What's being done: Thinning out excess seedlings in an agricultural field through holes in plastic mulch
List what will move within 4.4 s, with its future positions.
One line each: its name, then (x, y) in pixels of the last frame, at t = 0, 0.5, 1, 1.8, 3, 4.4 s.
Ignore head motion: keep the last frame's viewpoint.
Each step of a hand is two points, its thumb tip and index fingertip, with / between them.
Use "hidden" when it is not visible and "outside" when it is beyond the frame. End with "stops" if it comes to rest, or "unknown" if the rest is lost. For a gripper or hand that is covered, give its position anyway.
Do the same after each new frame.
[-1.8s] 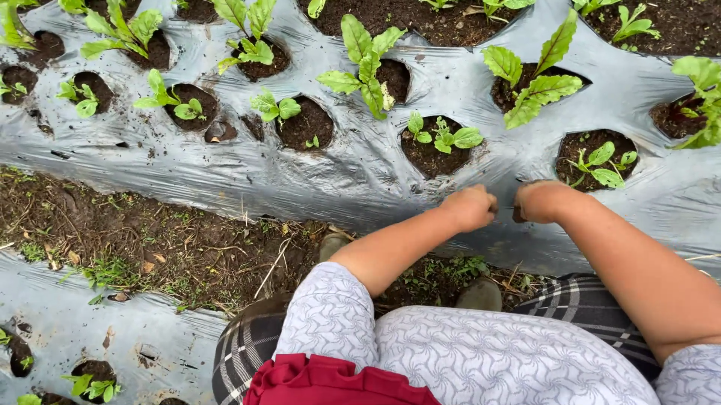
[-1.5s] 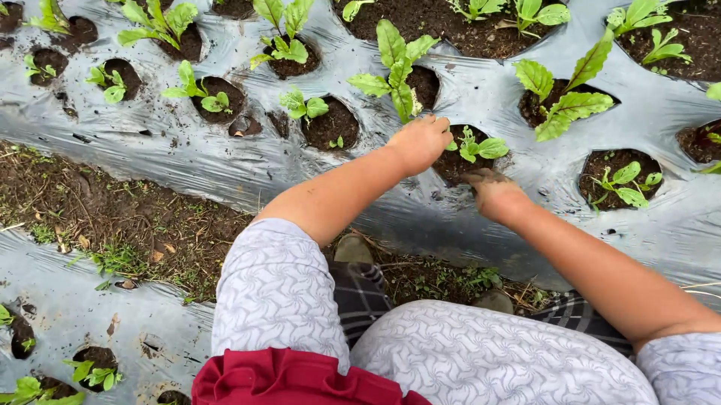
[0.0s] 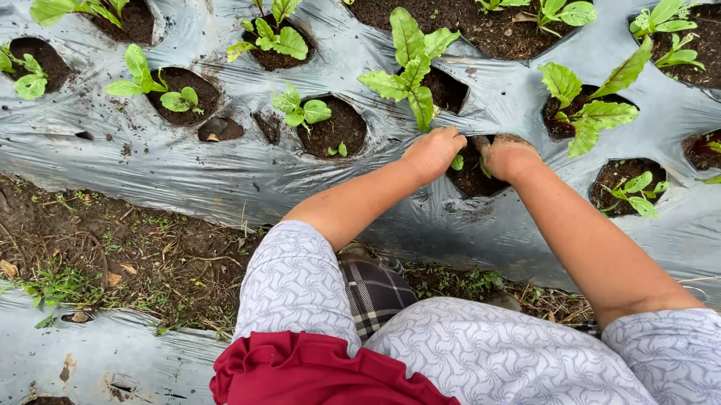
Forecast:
small green seedling: (617, 189) (617, 189) (617, 189) (617, 189) hidden (669, 284)
left hand: (452, 144)/(457, 148) (455, 146)/(463, 142) (457, 155)/(462, 141) (533, 188)/(537, 191) (567, 215)/(570, 209) (569, 213)/(584, 201)
right hand: (479, 144)/(494, 148) (505, 178)/(502, 170) (498, 182)/(495, 154) (613, 241)/(597, 233) (589, 170)/(587, 161) (654, 277)/(627, 276)

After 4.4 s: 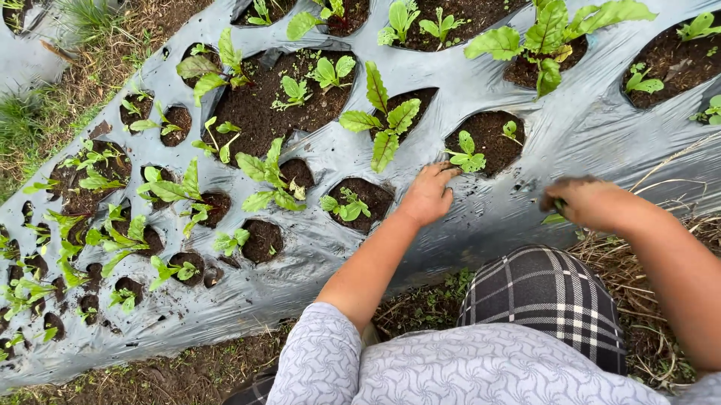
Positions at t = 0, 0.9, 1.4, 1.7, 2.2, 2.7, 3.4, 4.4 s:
left hand: (449, 190)/(459, 170) (455, 183)/(461, 163) (461, 184)/(466, 164) (460, 186)/(452, 141) (463, 191)/(453, 147) (432, 180)/(439, 163) (387, 173)/(380, 140) (395, 154)/(391, 139)
right hand: (559, 201)/(543, 212) (471, 120)/(474, 128) (484, 118)/(484, 126) (484, 127)/(487, 124) (496, 165)/(499, 125) (448, 139)/(445, 134) (395, 104)/(405, 101) (427, 127)/(432, 125)

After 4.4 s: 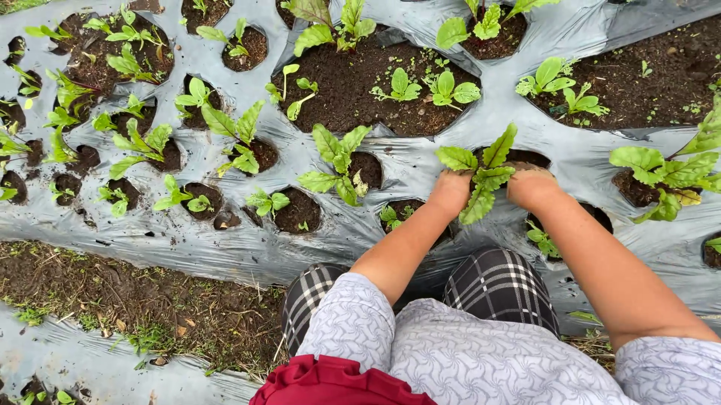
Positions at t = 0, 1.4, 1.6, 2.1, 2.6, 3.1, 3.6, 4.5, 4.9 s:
bunch of tiny seedlings with soil: hidden (450, 69) (465, 70) (468, 82) (421, 79) (411, 77) (403, 76) (435, 74) (420, 74)
left hand: (466, 192)/(469, 177) (385, 104)/(380, 93) (384, 98)/(369, 74) (394, 99)/(385, 66) (411, 116)/(413, 103) (410, 117)/(410, 102) (408, 121)/(407, 100) (424, 131)/(427, 106) (430, 128)/(430, 114)
right hand: (510, 184)/(512, 181) (454, 83)/(454, 78) (466, 71)/(477, 60) (455, 89)/(473, 79) (417, 85)/(417, 64) (420, 69)/(419, 56) (402, 82)/(399, 68) (427, 79)/(442, 64) (409, 94)/(399, 81)

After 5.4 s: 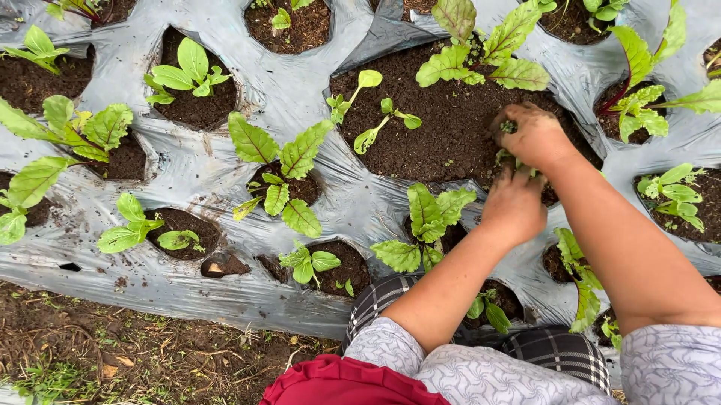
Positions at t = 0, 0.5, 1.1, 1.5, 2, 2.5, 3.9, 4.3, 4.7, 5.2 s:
bunch of tiny seedlings with soil: (508, 126) (517, 189) (531, 168) (541, 154) (555, 134) (517, 115) outside hidden hidden hidden
left hand: (537, 203)/(542, 180) (462, 176)/(460, 153) (486, 193)/(494, 185) (516, 188)/(524, 179) (484, 131)/(484, 122) (506, 106)/(513, 100) outside (527, 230)/(531, 215) (496, 193)/(497, 175) (499, 179)/(503, 151)
right hand: (500, 131)/(506, 117) (513, 191)/(519, 180) (530, 200)/(531, 188) (532, 183)/(529, 181) (551, 136)/(562, 129) (521, 116)/(522, 107) outside (627, 266)/(633, 266) (524, 131)/(527, 106) (528, 137)/(516, 123)

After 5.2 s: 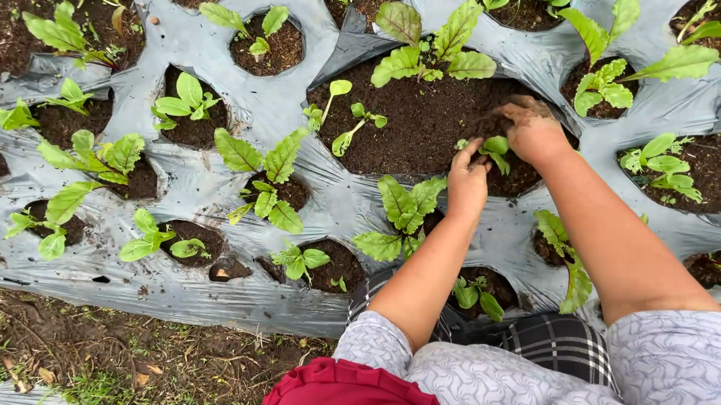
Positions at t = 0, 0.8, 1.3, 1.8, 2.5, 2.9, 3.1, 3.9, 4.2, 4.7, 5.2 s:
muddy clump of small sprouts: hidden hidden hidden hidden hidden hidden hidden hidden hidden (595, 185) (645, 208)
left hand: (481, 167)/(481, 139) (486, 164)/(488, 132) (490, 179)/(492, 151) (529, 272)/(542, 260) (602, 184)/(616, 184) (583, 187)/(602, 169) (575, 186)/(591, 172) (604, 155)/(604, 153) (569, 157)/(587, 148) (601, 189)/(596, 183) (656, 215)/(654, 209)
right hand: (510, 124)/(498, 112) (551, 139)/(546, 125) (586, 223)/(582, 214) (589, 242)/(583, 227) (623, 185)/(617, 175) (619, 162)/(618, 155) (623, 156)/(621, 153) (710, 162)/outside (678, 145)/(691, 129) (688, 206)/(672, 188) (668, 187)/(684, 189)

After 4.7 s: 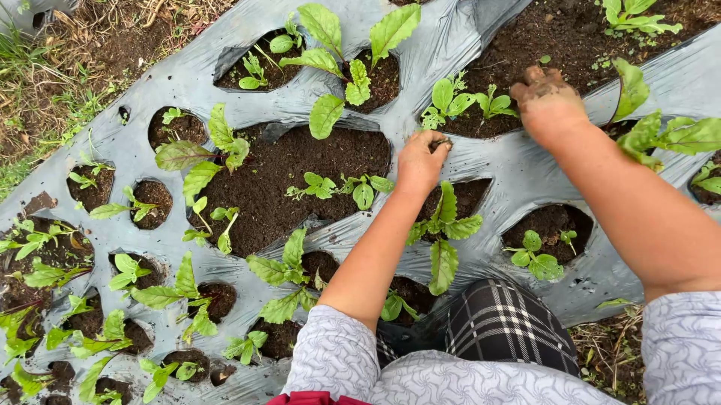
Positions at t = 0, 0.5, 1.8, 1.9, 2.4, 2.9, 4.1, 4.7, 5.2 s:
muddy clump of small sprouts: (442, 144) (464, 152) (422, 147) (455, 144) (651, 314) hidden hidden hidden hidden
left hand: (447, 145)/(443, 141) (474, 153)/(473, 147) (432, 144)/(431, 141) (464, 144)/(462, 136) (621, 324)/(655, 295) (416, 180)/(416, 157) (476, 146)/(484, 114) (435, 156)/(441, 131) (434, 144)/(444, 116)
right hand: (535, 110)/(517, 100) (539, 89)/(565, 76) (475, 107)/(484, 99) (485, 118)/(498, 109) (674, 329)/(661, 303) (518, 110)/(503, 79) (528, 107)/(511, 91) (521, 68)/(514, 68) (486, 76)/(483, 64)

